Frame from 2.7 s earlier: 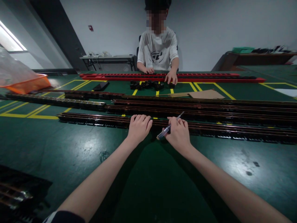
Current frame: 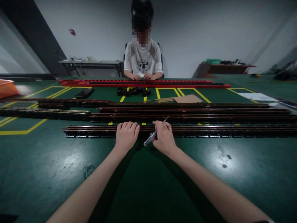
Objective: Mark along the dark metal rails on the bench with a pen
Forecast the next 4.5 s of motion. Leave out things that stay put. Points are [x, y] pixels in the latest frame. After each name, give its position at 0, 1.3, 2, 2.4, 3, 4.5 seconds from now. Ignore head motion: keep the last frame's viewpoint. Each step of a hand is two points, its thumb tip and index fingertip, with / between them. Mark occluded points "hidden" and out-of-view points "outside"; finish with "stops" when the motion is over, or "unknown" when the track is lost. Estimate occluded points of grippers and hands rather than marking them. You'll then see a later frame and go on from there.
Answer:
long dark metal rail with copper strips: [186, 131] [189, 131] [192, 131] [198, 131] stops

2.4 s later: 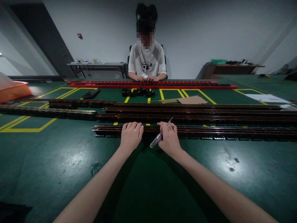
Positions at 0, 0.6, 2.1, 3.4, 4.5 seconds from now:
long dark metal rail with copper strips: [204, 133] [206, 133] [204, 132] [190, 128] [183, 128]
translucent purple pen: [160, 135] [157, 135] [160, 133] [151, 135] [130, 128]
left hand: [143, 126]/[142, 126] [142, 126]/[141, 125] [142, 126]/[143, 125] [112, 120]/[119, 125] [113, 120]/[120, 125]
right hand: [162, 135]/[156, 129] [160, 134]/[157, 126] [163, 134]/[159, 128] [145, 128]/[144, 128] [120, 128]/[121, 129]

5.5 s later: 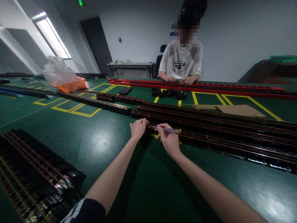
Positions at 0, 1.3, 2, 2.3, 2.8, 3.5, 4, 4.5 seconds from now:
long dark metal rail with copper strips: [227, 146] [233, 147] [233, 148] [234, 148] [236, 148] [238, 149] [245, 151] [246, 151]
translucent purple pen: [167, 130] [176, 129] [181, 132] [182, 132] [181, 134] [185, 132] [189, 134] [196, 135]
left hand: [144, 119]/[149, 124] [148, 119]/[150, 124] [148, 121]/[151, 124] [148, 121]/[151, 124] [147, 121]/[151, 124] [156, 124]/[158, 125] stops
right hand: [157, 126]/[156, 128] [166, 124]/[166, 128] [169, 128]/[169, 131] [170, 128]/[170, 131] [168, 130]/[169, 132] [172, 128]/[173, 131] [174, 130]/[176, 133] [181, 130]/[181, 133]

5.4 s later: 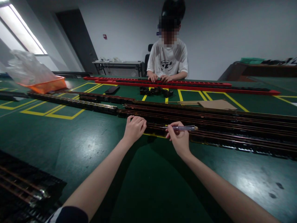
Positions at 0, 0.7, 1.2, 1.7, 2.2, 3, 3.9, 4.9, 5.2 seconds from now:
long dark metal rail with copper strips: [222, 139] [222, 139] [217, 139] [215, 138] [215, 138] [213, 138] [209, 138] stops
left hand: [145, 122]/[147, 124] [152, 130]/[155, 125] [148, 128]/[153, 123] [146, 129]/[154, 123] [154, 130]/[154, 124] [152, 129]/[154, 124] [145, 128]/[153, 124] [155, 131]/[154, 125] [154, 130]/[154, 125]

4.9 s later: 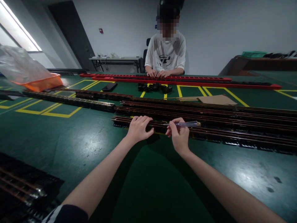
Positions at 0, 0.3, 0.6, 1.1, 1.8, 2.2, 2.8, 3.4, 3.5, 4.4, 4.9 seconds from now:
long dark metal rail with copper strips: [207, 135] [207, 135] [204, 134] [202, 134] [201, 133] [200, 133] [200, 134] [200, 134] [199, 133] [196, 134] [196, 134]
left hand: [153, 128]/[152, 121] [153, 127]/[152, 121] [151, 127]/[151, 121] [148, 126]/[155, 120] [145, 125]/[154, 121] [148, 127]/[155, 120] [154, 127]/[154, 121] [153, 126]/[156, 121] [153, 126]/[156, 121] [151, 128]/[155, 120] [159, 129]/[154, 121]

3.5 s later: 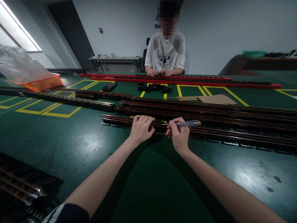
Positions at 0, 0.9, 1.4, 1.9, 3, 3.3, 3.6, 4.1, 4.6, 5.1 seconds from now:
long dark metal rail with copper strips: [199, 133] [196, 133] [196, 133] [196, 134] [194, 133] stops
left hand: [152, 126]/[155, 120] [151, 127]/[154, 120] [159, 129]/[153, 120] [158, 129]/[153, 121] [154, 127]/[153, 119] [152, 126]/[153, 119] [152, 126]/[154, 120] [152, 127]/[153, 121] [151, 126]/[153, 121] [150, 125]/[155, 121]

